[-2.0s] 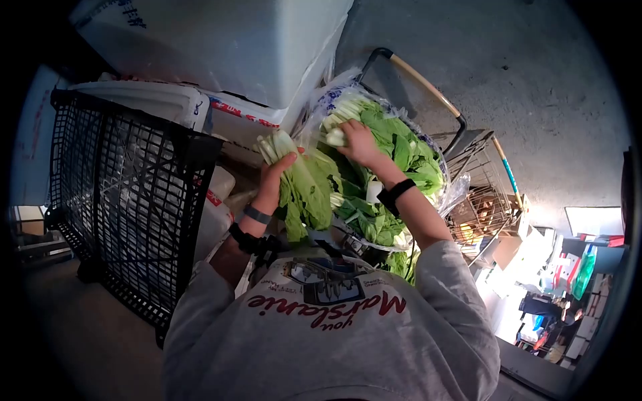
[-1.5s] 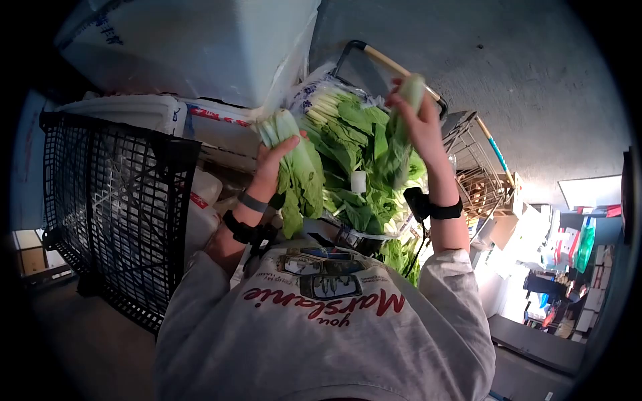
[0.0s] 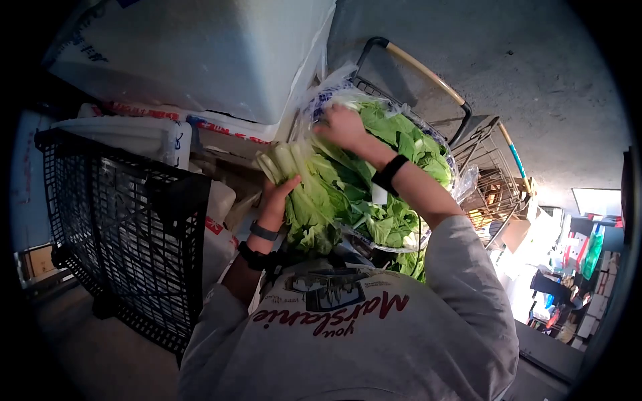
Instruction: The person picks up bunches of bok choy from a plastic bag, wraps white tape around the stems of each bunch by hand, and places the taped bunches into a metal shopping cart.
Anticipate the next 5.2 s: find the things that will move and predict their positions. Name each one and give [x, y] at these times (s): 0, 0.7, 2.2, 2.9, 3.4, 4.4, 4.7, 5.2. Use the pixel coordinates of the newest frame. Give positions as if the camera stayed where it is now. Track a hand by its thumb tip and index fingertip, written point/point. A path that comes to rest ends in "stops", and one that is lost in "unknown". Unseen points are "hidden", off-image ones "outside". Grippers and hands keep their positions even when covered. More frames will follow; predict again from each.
bunch of bok choy: [305, 194] [326, 199] [317, 183] [315, 190] [313, 186] [321, 192] [333, 192] [337, 191]
left hand: [296, 174]/[291, 157] [320, 179]/[319, 161] [318, 166]/[315, 153] [316, 173]/[312, 157] [316, 171]/[312, 155] [313, 172]/[312, 155] [329, 174]/[331, 150] [338, 168]/[331, 152]
right hand: [320, 129]/[328, 112] [385, 130]/[385, 121] [354, 98]/[356, 85] [332, 97]/[330, 90] [348, 104]/[338, 92] [429, 104]/[417, 81] [352, 142]/[347, 128] [355, 138]/[343, 130]

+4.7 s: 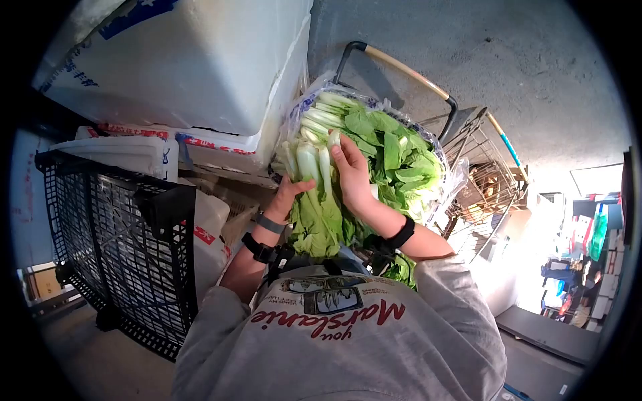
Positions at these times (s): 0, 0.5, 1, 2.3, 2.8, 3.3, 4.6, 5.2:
bunch of bok choy: [317, 195] [322, 195] [308, 199] [325, 206] [332, 201] [337, 204] [346, 203] [313, 224]
left hand: [311, 177]/[313, 155] [321, 172]/[314, 157] [295, 182]/[295, 169] [332, 198]/[326, 167] [306, 150]/[336, 149] [326, 158]/[337, 156] [347, 184]/[343, 170] [298, 212]/[300, 190]
right hand: [330, 144]/[325, 131] [335, 141]/[323, 135] [314, 122]/[316, 105] [348, 180]/[350, 141] [344, 178]/[350, 139] [335, 175]/[345, 147] [368, 155]/[358, 144] [373, 210]/[372, 179]

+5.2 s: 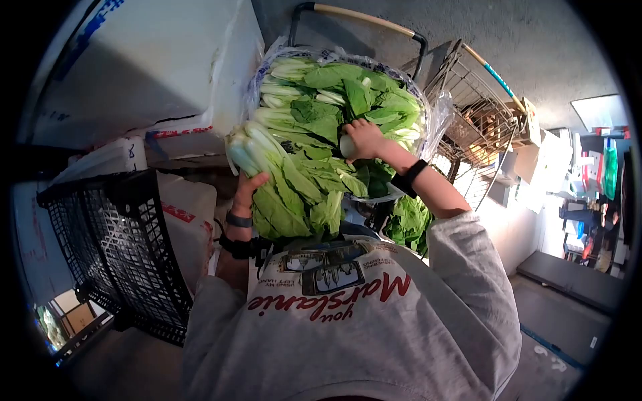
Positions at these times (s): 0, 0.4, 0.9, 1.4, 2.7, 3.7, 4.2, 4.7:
bunch of bok choy: [283, 182] [315, 190] [334, 196] [330, 196] [337, 175] [339, 177] [343, 177] [329, 181]
roll of white tape: [349, 146] [377, 136] [364, 153] [374, 160] [411, 174] [410, 170] [408, 147] [382, 120]
left hand: [263, 172]/[265, 152] [300, 184]/[306, 148] [327, 184]/[330, 163] [316, 188]/[320, 161] [344, 150]/[343, 134] [362, 170]/[349, 141] [358, 176]/[366, 159] [347, 181]/[359, 157]
right hand: [353, 159]/[346, 128] [366, 134]/[373, 119] [348, 156]/[368, 128] [364, 163]/[377, 141] [412, 183]/[419, 168] [403, 155]/[411, 154] [411, 131]/[396, 122] [399, 106]/[385, 102]

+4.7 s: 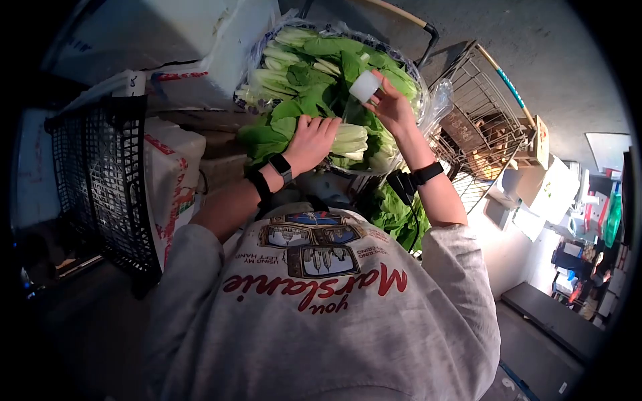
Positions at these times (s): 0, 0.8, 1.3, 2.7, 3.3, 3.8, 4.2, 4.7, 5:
bunch of bok choy: [304, 138] [300, 140] [314, 125] [294, 167] [299, 129] [310, 145] [303, 140] [322, 167] [314, 170]
roll of white tape: [365, 86] [367, 113] [368, 135] [326, 105] [354, 164] [334, 106] [339, 164] [341, 116] [330, 136]
left hand: [323, 142]/[337, 119] [315, 154]/[316, 114] [345, 138]/[345, 96] [295, 183]/[295, 142] [307, 132]/[290, 102] [305, 149]/[313, 120] [300, 156]/[295, 112] [310, 163]/[328, 144] [302, 177]/[320, 149]
right hand: [384, 75]/[373, 71] [341, 133]/[348, 97] [356, 134]/[353, 128] [330, 128]/[322, 89] [347, 188]/[333, 159] [344, 115]/[329, 89] [337, 179]/[349, 132] [364, 118]/[350, 96] [347, 153]/[334, 118]

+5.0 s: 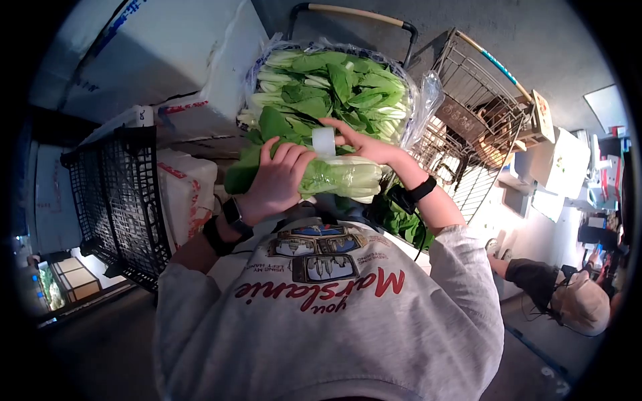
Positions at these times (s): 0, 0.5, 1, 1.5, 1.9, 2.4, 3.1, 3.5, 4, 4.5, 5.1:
bunch of bok choy: [309, 172] [303, 136] [316, 141] [315, 143] [312, 144] [304, 145] [299, 140] [310, 143] [304, 138] [395, 174] [473, 232]
roll of white tape: [323, 141] [345, 170] [328, 115] [332, 114] [328, 113] [324, 115] [320, 104] [318, 104] [333, 118] stops
left hand: [299, 181]/[311, 152] [303, 144]/[290, 116] [311, 140]/[319, 124] [326, 123]/[319, 120] [321, 126]/[320, 128] [321, 128]/[317, 128] [327, 129]/[323, 131] [327, 125]/[322, 124] [314, 103]/[312, 102] [382, 189]/[381, 155] [483, 207]/[478, 210]
right hand: [340, 154]/[323, 123] [342, 171]/[341, 127] [333, 116]/[330, 98] [332, 112]/[328, 93] [322, 118]/[323, 93] [320, 121]/[319, 96] [309, 111]/[290, 97] [324, 102]/[314, 77] [343, 143]/[331, 112] [427, 174]/[431, 133] [483, 220]/[475, 215]

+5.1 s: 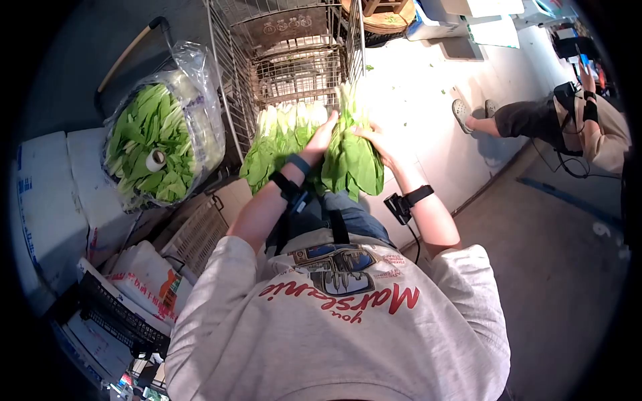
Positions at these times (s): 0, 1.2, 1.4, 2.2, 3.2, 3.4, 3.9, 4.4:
bunch of bok choy: [351, 148] [313, 146] [301, 152] hidden hidden hidden hidden hidden
bunch of bok choy: hidden hidden hidden [109, 149] [110, 149] [95, 168] [85, 208] [110, 211]
left hand: [339, 109]/[348, 112] [299, 165]/[300, 150] [205, 188]/[197, 174] [123, 206]/[113, 200] [105, 194]/[100, 193] [99, 199]/[92, 196] [86, 203]/[89, 190] [101, 200]/[106, 190]
right hand: [353, 125]/[354, 118] [327, 142]/[333, 124] [291, 128]/[292, 102] [127, 194]/[117, 181] [114, 154]/[106, 142] [99, 164]/[91, 156] [86, 205]/[79, 188] [130, 144]/[125, 136]

